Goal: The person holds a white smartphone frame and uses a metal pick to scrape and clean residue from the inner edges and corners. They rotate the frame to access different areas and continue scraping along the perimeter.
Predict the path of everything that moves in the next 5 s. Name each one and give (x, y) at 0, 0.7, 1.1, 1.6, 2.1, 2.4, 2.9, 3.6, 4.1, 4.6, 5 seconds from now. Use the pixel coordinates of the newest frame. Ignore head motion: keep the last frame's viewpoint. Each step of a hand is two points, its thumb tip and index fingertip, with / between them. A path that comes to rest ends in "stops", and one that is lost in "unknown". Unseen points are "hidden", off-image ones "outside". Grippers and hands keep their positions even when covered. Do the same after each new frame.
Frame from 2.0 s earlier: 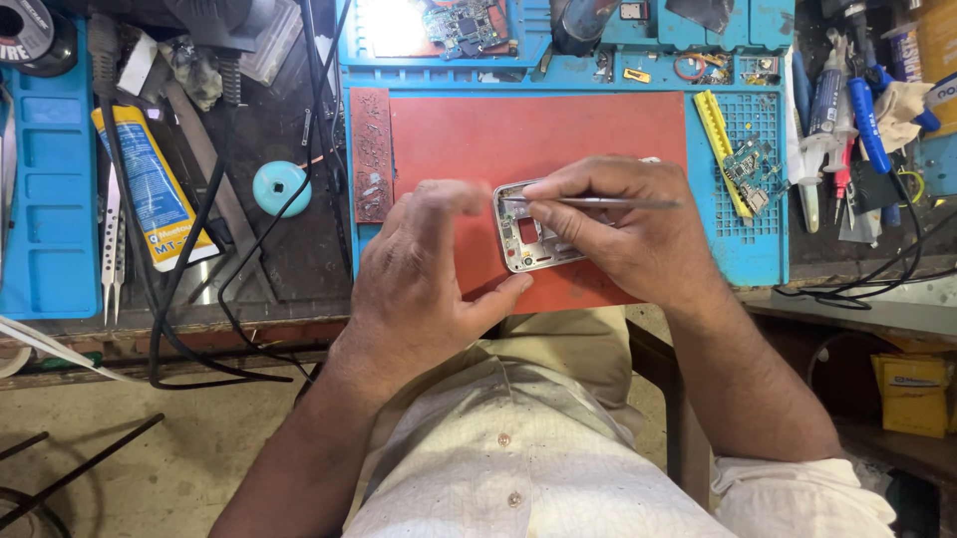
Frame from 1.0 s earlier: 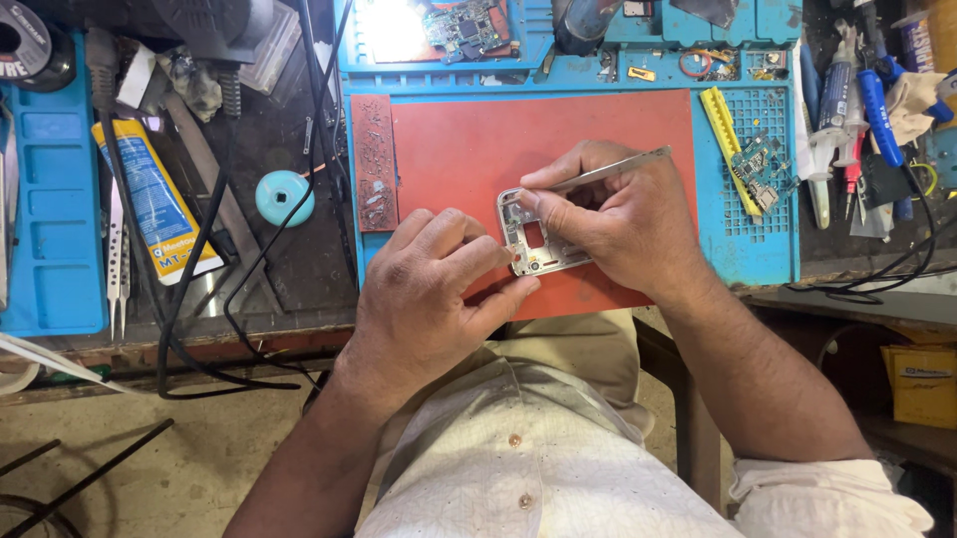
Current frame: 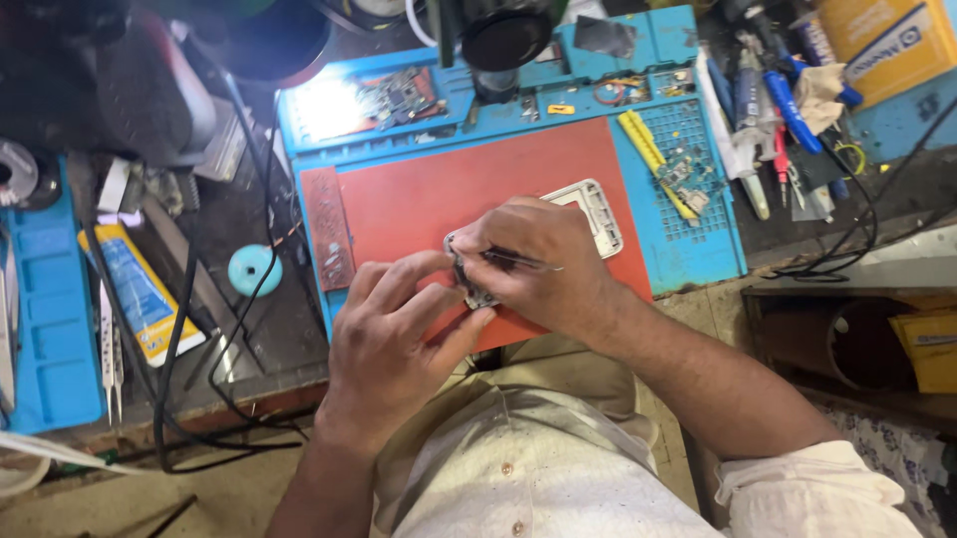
white smartphone frame: (534, 245) (591, 268) (579, 260) (549, 273) (500, 288) (487, 280) (485, 285) (470, 296) (483, 289) (502, 253) (470, 226)
metal pick: (516, 257) (679, 240) (703, 217) (627, 248) (502, 290) (483, 285) (486, 307) (494, 343) (529, 316) (600, 293) (534, 268)
left hand: (485, 317)/(458, 303) (549, 337)/(524, 328) (534, 330)/(507, 321) (503, 338)/(478, 327) (456, 358)/(430, 346) (446, 351)/(420, 335) (450, 351)/(383, 299) (430, 357)/(369, 299) (447, 350)/(395, 296) (471, 314)/(398, 201) (467, 314)/(365, 211)
right hand: (465, 257)/(468, 241) (615, 226)/(623, 225) (648, 206)/(652, 203) (581, 229)/(594, 226) (451, 284)/(460, 277) (427, 287)/(433, 281) (438, 305)/(440, 293) (451, 361)/(450, 347) (479, 334)/(474, 322) (555, 285)/(551, 275) (492, 270)/(493, 255)

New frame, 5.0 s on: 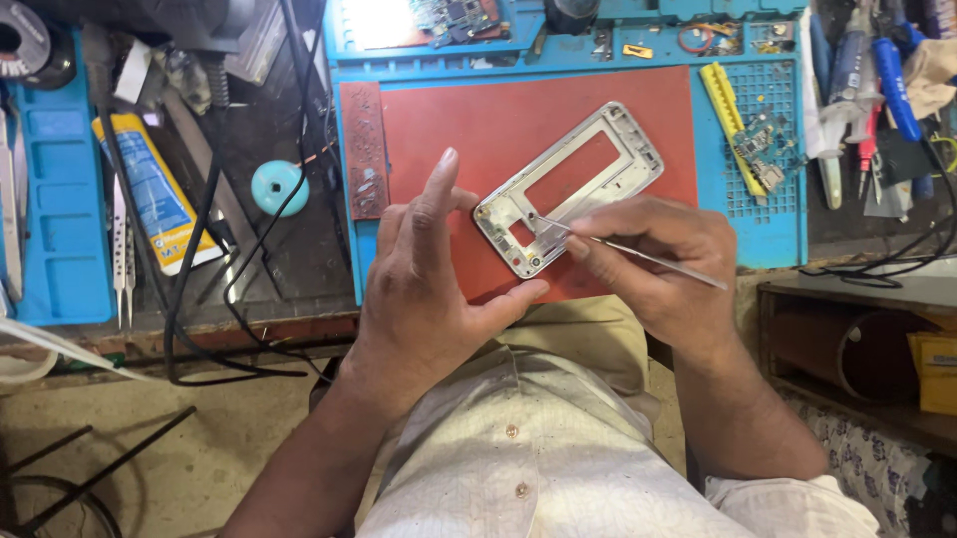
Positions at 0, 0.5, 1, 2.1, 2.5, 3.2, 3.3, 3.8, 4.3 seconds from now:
white smartphone frame: (568, 190) (507, 193) (500, 188) (524, 169) (474, 164) (410, 171) (409, 178) (405, 190) (480, 215)
metal pick: (631, 251) (516, 239) (511, 229) (516, 200) (478, 209) (414, 230) (417, 238) (446, 270) (516, 267)
left hand: (537, 292)/(447, 154) (489, 287)/(369, 159) (486, 285)/(363, 153) (493, 270)/(375, 125) (458, 266)/(326, 124) (411, 269)/(255, 129) (412, 271)/(256, 135) (403, 278)/(247, 151) (450, 301)/(317, 170)
right hand: (577, 245)/(582, 227) (467, 236)/(464, 217) (461, 236)/(459, 215) (451, 204)/(461, 192) (416, 204)/(425, 191) (368, 232)/(367, 214) (371, 240)/(370, 225) (394, 280)/(402, 266) (452, 302)/(459, 286)

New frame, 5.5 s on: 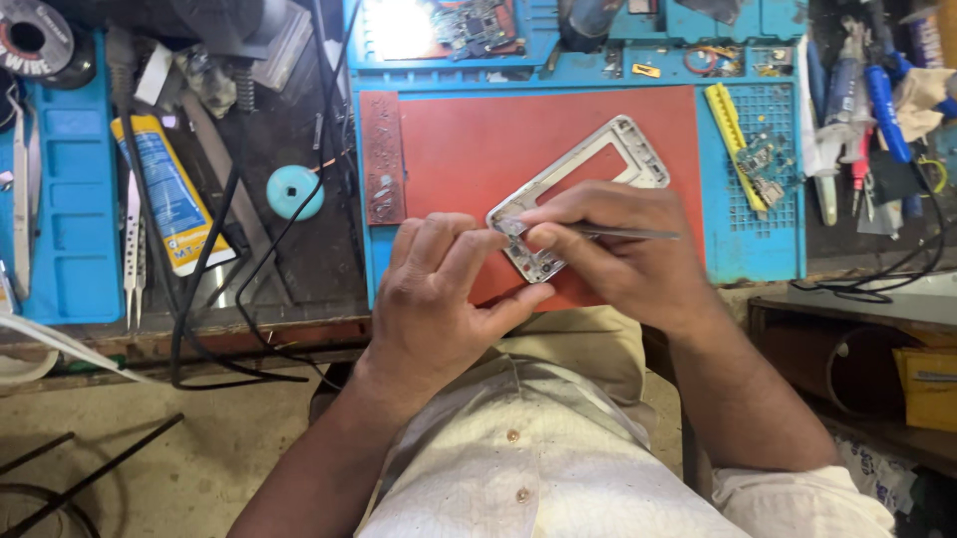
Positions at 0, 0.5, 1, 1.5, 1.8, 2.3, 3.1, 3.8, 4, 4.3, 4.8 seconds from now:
white smartphone frame: (577, 197) (556, 175) (540, 170) (554, 166) (543, 167) (536, 189) (542, 202) (533, 201) (524, 206) (518, 212) (482, 207)
metal pick: (598, 232) (560, 207) (541, 200) (577, 180) (641, 134) (661, 132) (513, 281) (617, 160) (652, 128) (632, 146) (610, 194)
left hand: (541, 294)/(503, 244) (523, 273)/(490, 235) (512, 268)/(478, 231) (522, 259)/(493, 228) (514, 259)/(483, 230) (506, 281)/(470, 249) (500, 292)/(427, 187) (507, 294)/(451, 196) (496, 295)/(447, 212) (492, 296)/(446, 223) (465, 292)/(415, 216)
right hand: (537, 238)/(529, 216) (517, 217)/(505, 194) (496, 208)/(486, 189) (527, 178)/(532, 165) (584, 121)/(588, 110) (599, 120)/(610, 110) (476, 267)/(477, 240) (563, 160)/(569, 149) (588, 124)/(593, 115) (586, 132)/(600, 129) (569, 163)/(581, 165)

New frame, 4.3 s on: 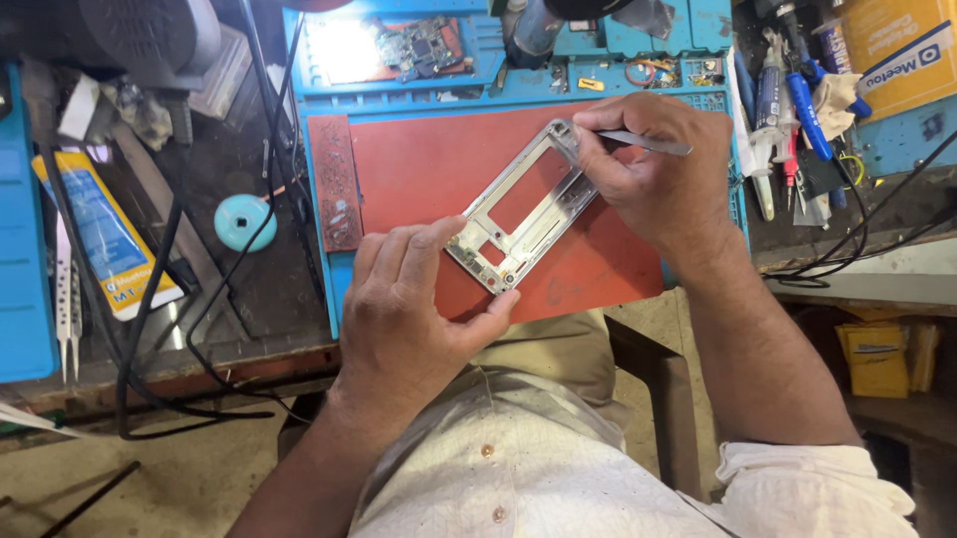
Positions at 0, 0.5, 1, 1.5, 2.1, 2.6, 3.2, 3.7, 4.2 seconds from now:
white smartphone frame: (526, 208) (487, 206) (511, 218) (606, 244) (582, 199) (572, 211) (588, 217) (598, 230) (580, 229)
metal pick: (628, 138) (610, 185) (653, 222) (696, 185) (609, 144) (597, 142) (664, 146) (683, 163) (607, 168)
left hand: (504, 294)/(456, 223) (475, 293)/(421, 219) (494, 308)/(447, 235) (591, 354)/(591, 288) (582, 304)/(579, 244) (575, 313)/(570, 251) (590, 326)/(583, 261) (601, 341)/(593, 274) (584, 336)/(577, 275)
right hand: (582, 127)/(596, 123) (567, 158)/(579, 159) (612, 196)/(620, 188) (644, 167)/(651, 163) (557, 152)/(560, 134) (547, 149)/(549, 135) (604, 137)/(611, 129) (628, 145)/(633, 140) (554, 174)/(555, 156)

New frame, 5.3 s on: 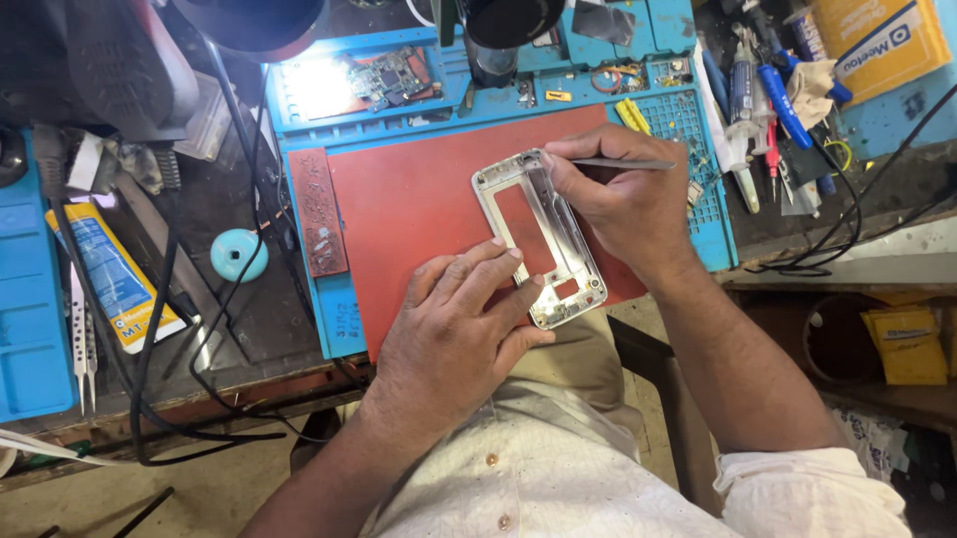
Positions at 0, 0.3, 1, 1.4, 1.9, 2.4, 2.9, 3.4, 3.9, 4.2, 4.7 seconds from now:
white smartphone frame: (538, 239) (554, 245) (569, 272) (621, 290) (602, 227) (517, 201) (495, 199) (501, 209) (515, 219) (516, 204) (501, 192)
metal pick: (606, 161) (618, 171) (720, 231) (763, 322) (672, 240) (520, 221) (494, 226) (521, 267) (554, 240) (525, 195) (505, 205)
left hand: (547, 345)/(539, 282) (564, 351)/(552, 288) (600, 391)/(579, 308) (563, 294)/(640, 152) (569, 311)/(492, 163) (476, 283)/(374, 139) (452, 275)/(357, 139) (462, 279)/(367, 157) (472, 287)/(380, 162) (472, 279)/(441, 234) (459, 272)/(442, 248)
right hand: (546, 155)/(549, 145) (562, 164)/(569, 154) (655, 217)/(659, 202) (700, 312)/(698, 292) (611, 247)/(611, 223) (471, 213)/(471, 197) (450, 218)/(445, 199) (480, 268)/(473, 254) (501, 255)/(491, 243) (476, 204)/(475, 192) (460, 212)/(458, 196)

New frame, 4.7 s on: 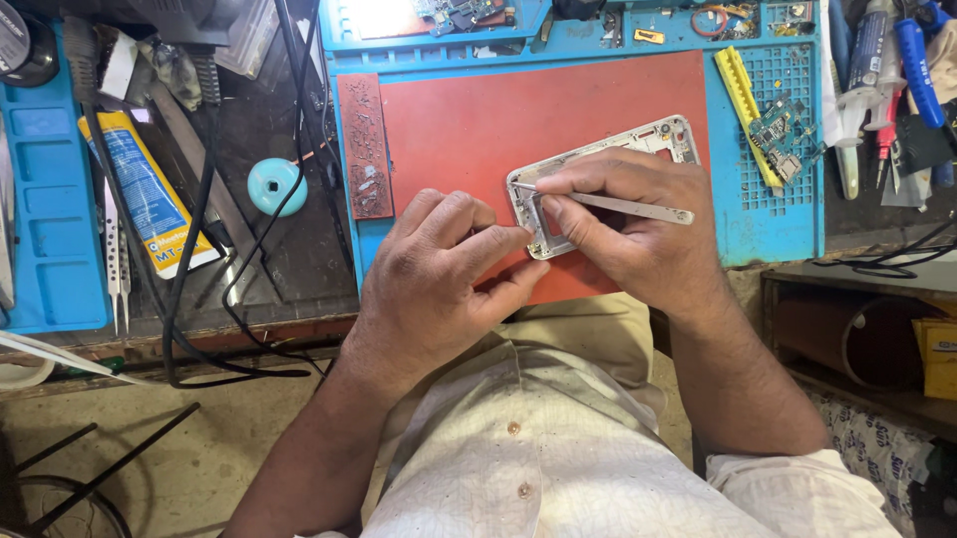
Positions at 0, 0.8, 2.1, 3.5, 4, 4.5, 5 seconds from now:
white smartphone frame: (603, 187) (604, 183) (637, 178) (585, 191) (575, 207) (593, 203) (607, 207)
metal pick: (604, 202) (604, 186) (790, 146) (587, 227) (562, 238) (595, 284) (631, 267)
left hand: (538, 272)/(523, 244) (542, 264)/(525, 244) (567, 259)/(547, 242) (520, 272)/(461, 183) (512, 285)/(439, 168) (532, 284)/(463, 168) (542, 282)/(477, 169)
right hand: (549, 204)/(549, 184) (550, 185)/(552, 168) (737, 123)/(742, 119) (547, 188)/(560, 177) (506, 221)/(509, 201) (547, 278)/(544, 259) (569, 284)/(565, 261)

